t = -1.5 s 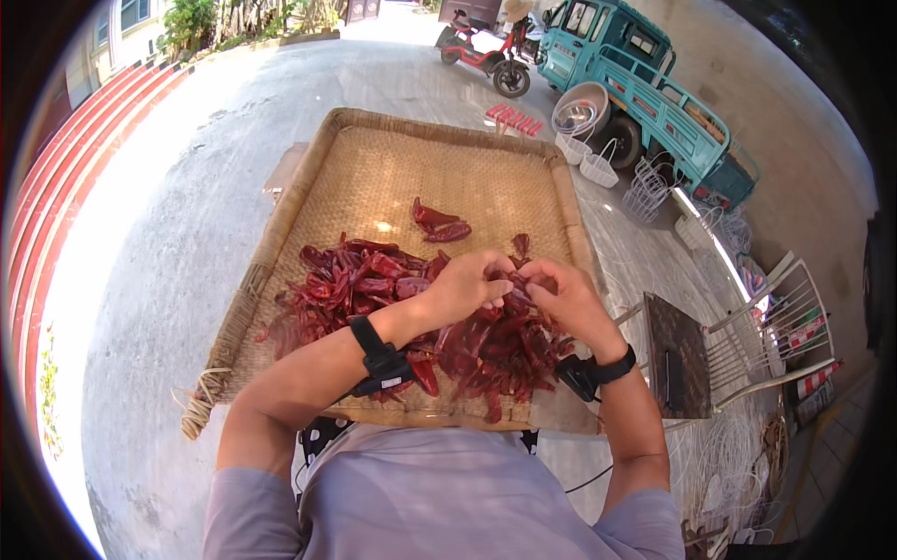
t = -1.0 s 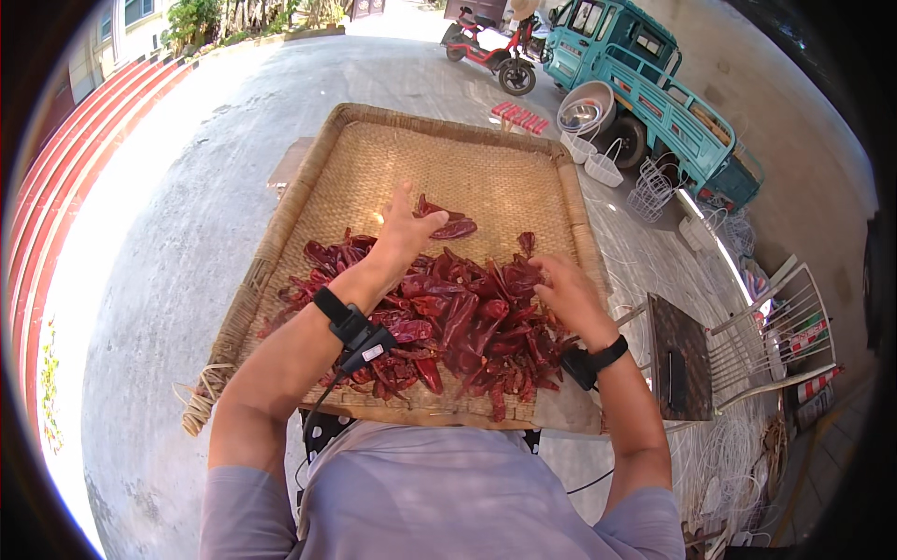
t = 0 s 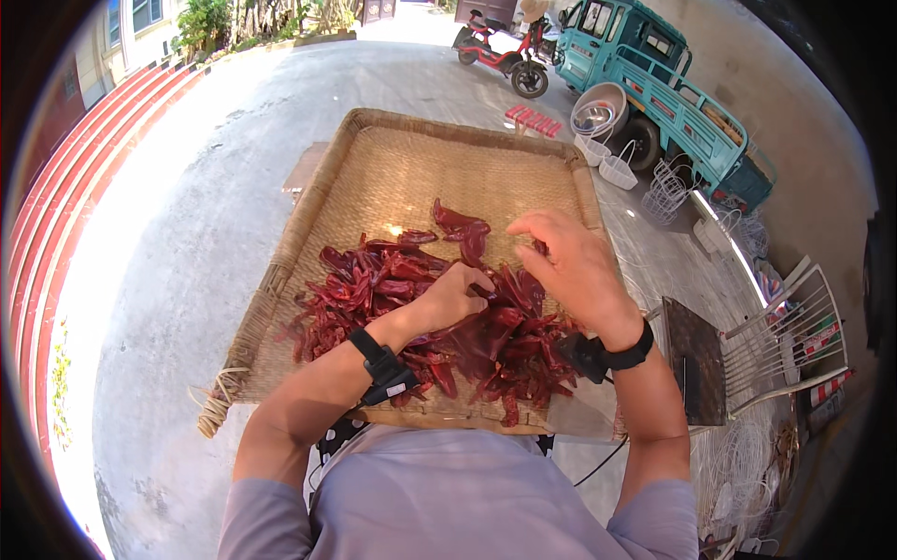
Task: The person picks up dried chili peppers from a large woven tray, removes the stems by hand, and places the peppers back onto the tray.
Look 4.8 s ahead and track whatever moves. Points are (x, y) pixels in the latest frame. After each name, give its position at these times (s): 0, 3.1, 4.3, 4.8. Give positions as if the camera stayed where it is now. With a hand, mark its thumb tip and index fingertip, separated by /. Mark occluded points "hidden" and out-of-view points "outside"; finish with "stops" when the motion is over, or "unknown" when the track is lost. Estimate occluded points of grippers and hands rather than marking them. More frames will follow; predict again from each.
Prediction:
small dark chili piece: hidden hidden (464, 185) (493, 218)
left hand: (488, 306)/(494, 290) (492, 314)/(498, 297) (467, 325)/(478, 300) (473, 281)/(471, 261)

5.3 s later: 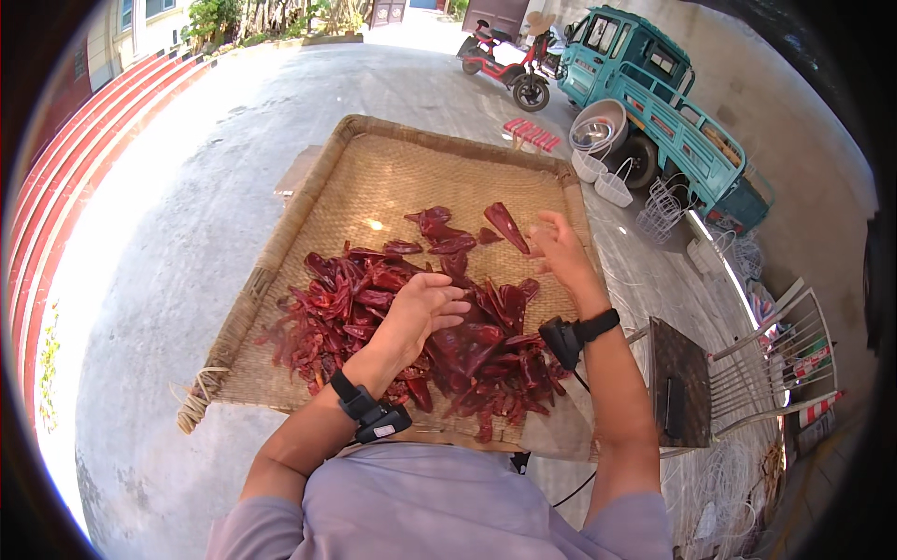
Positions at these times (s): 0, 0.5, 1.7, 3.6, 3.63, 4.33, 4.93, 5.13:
short dark red dried chili: (526, 290) (540, 294) (515, 216) stops
red dried chili: hidden hidden hidden hidden hidden (499, 287) (506, 253) (489, 249)
left hand: (446, 292)/(447, 280) (445, 297)/(449, 292) (447, 305)/(450, 298) (489, 318)/(497, 306) (491, 320)/(497, 309) (484, 267)/(489, 245) (488, 260)/(488, 246) (470, 249)/(472, 232)
right hand: (523, 244)/(522, 234) (557, 287)/(547, 287) (514, 305)/(508, 288) (526, 293)/(527, 285) (525, 294)/(526, 286) (520, 301)/(521, 291) (525, 306)/(528, 298) (504, 325)/(511, 309)

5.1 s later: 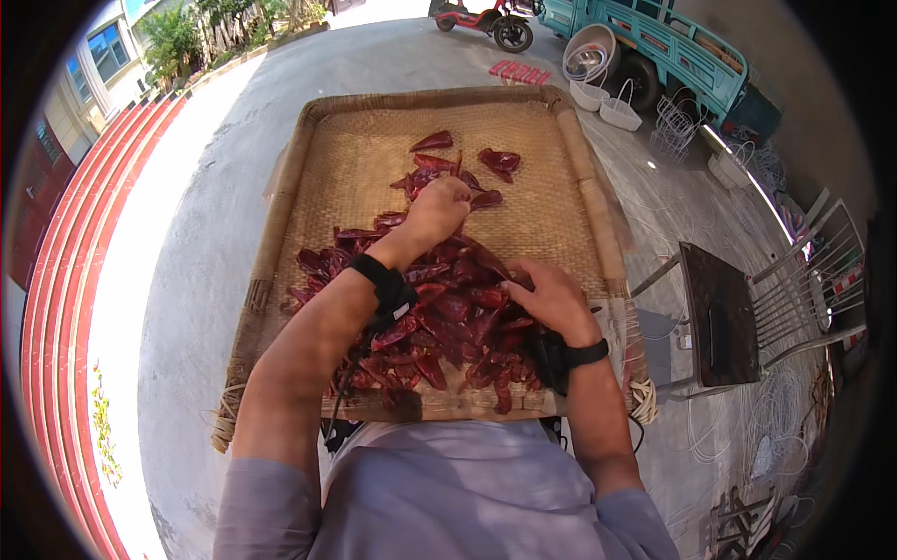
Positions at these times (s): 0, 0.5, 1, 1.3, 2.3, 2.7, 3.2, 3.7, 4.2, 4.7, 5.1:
long glossy red dried chili: hidden hidden hidden hidden (504, 238) (534, 223) (506, 192) stops
wide maroon dried chili: hidden hidden hidden hidden hidden hidden (488, 272) (506, 264) (482, 220) stops
slender red dried chili: hidden hidden hidden hidden hidden hidden hidden hidden (513, 300) (510, 272) (517, 228)
left hand: (465, 205)/(463, 187) (488, 259)/(492, 244) (464, 198)/(446, 179) (511, 270)/(510, 248) (517, 255)/(511, 238) (503, 287)/(498, 254) (499, 259)/(487, 249) (500, 249)/(496, 255) (503, 315)/(504, 295) (513, 289)/(509, 270) (519, 297)/(529, 281)
right hand: (515, 281)/(521, 261) (528, 259)/(527, 250) (545, 272)/(545, 254) (555, 275)/(554, 269) (524, 267)/(517, 248) (539, 248)/(546, 222) (529, 268)/(525, 235) (519, 267)/(515, 247) (566, 229)/(561, 219) (527, 256)/(522, 252) (574, 230)/(570, 221)

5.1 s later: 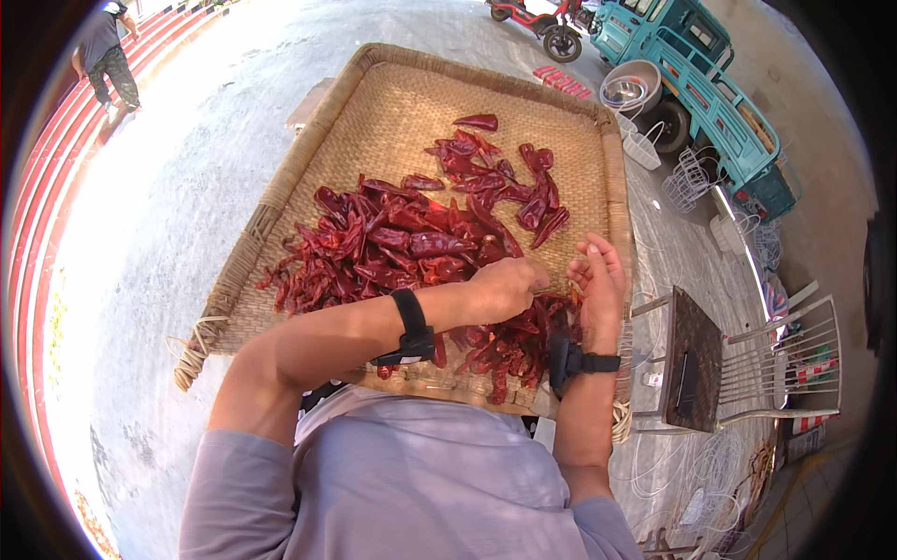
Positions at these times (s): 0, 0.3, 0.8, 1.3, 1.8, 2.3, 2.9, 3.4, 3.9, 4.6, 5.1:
thin red dried chili: hidden hidden (553, 297) (545, 260) (536, 239) (536, 239) (536, 239) (536, 239) (536, 239) hidden hidden
narrow red dried chili: hidden hidden hidden hidden hidden hidden (541, 274) (546, 215) stops
pointed red dried chili: hidden hidden hidden hidden hidden hidden hidden hidden (521, 330) (573, 226) (565, 205)
left hand: (529, 294)/(541, 281) (529, 316)/(546, 308) (529, 330)/(543, 316) (537, 269)/(530, 255) (529, 323)/(538, 311) (526, 317)/(532, 300) (525, 286)/(532, 265) (507, 339)/(516, 317) (506, 335)/(525, 320) (516, 278)/(519, 261) (507, 333)/(530, 324)
right hand: (596, 245)/(592, 236) (590, 248)/(586, 239) (580, 249)/(574, 240) (564, 251)/(556, 252) (588, 248)/(584, 238) (562, 254)/(557, 247) (554, 258)/(549, 255) (577, 250)/(573, 240) (561, 252)/(554, 244) (572, 246)/(575, 231) (567, 250)/(561, 241)

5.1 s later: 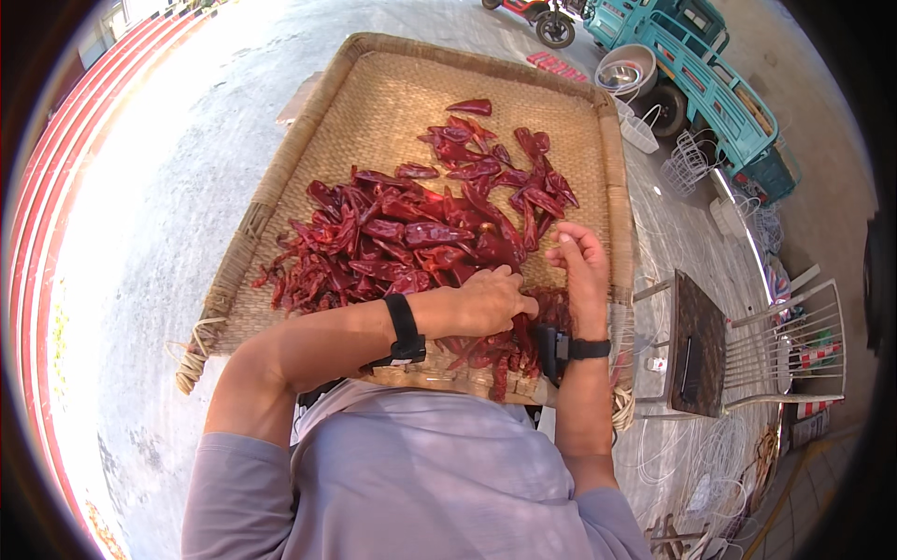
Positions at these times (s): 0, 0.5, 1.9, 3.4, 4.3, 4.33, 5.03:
left hand: (508, 321)/(531, 311) (522, 268)/(522, 253) (520, 282)/(517, 262) (517, 276)/(510, 268) (486, 356)/(505, 341) (486, 353)/(505, 340) (509, 314)/(510, 296)
right hand: (566, 236)/(560, 226) (537, 246)/(530, 240) (524, 257)/(517, 254) (529, 253)/(522, 255) (540, 244)/(536, 234) (539, 244)/(534, 235) (533, 249)/(526, 241)

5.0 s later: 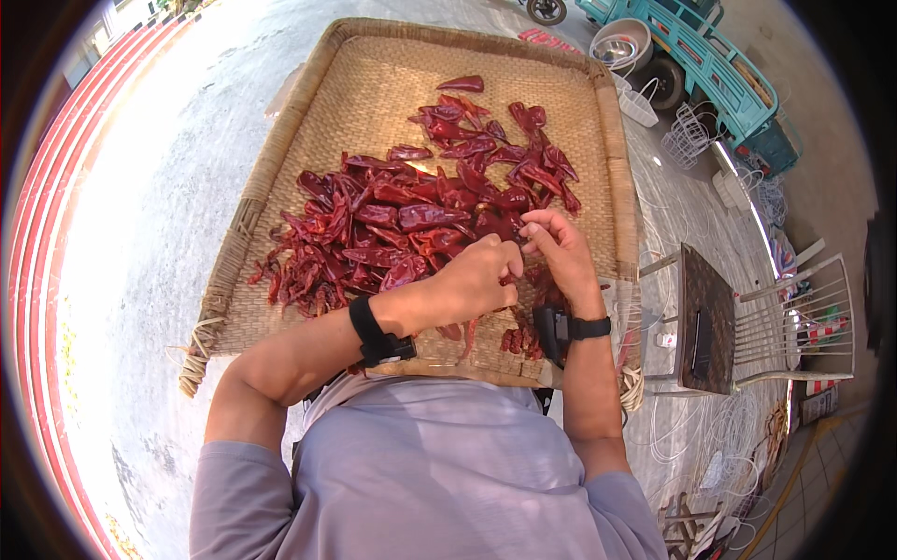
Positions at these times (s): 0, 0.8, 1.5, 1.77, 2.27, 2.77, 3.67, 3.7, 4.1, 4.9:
purplish dried chili: hidden hidden hidden hidden (510, 241) (534, 207) (534, 207) (534, 207) (534, 207) hidden
left hand: (511, 295)/(511, 277) (503, 239)/(492, 231) (511, 262)/(521, 250) (507, 259)/(524, 239) (489, 254)/(497, 222) (486, 254)/(493, 225) (490, 266)/(496, 244) (492, 265)/(497, 243) stops
right hand: (533, 227)/(525, 219) (524, 234)/(511, 231) (557, 221)/(551, 216) (551, 227)/(547, 220) (519, 246)/(521, 232) (564, 213)/(571, 202) (524, 235)/(534, 209) (525, 234)/(534, 209) (531, 228)/(529, 214) (517, 233)/(510, 231)

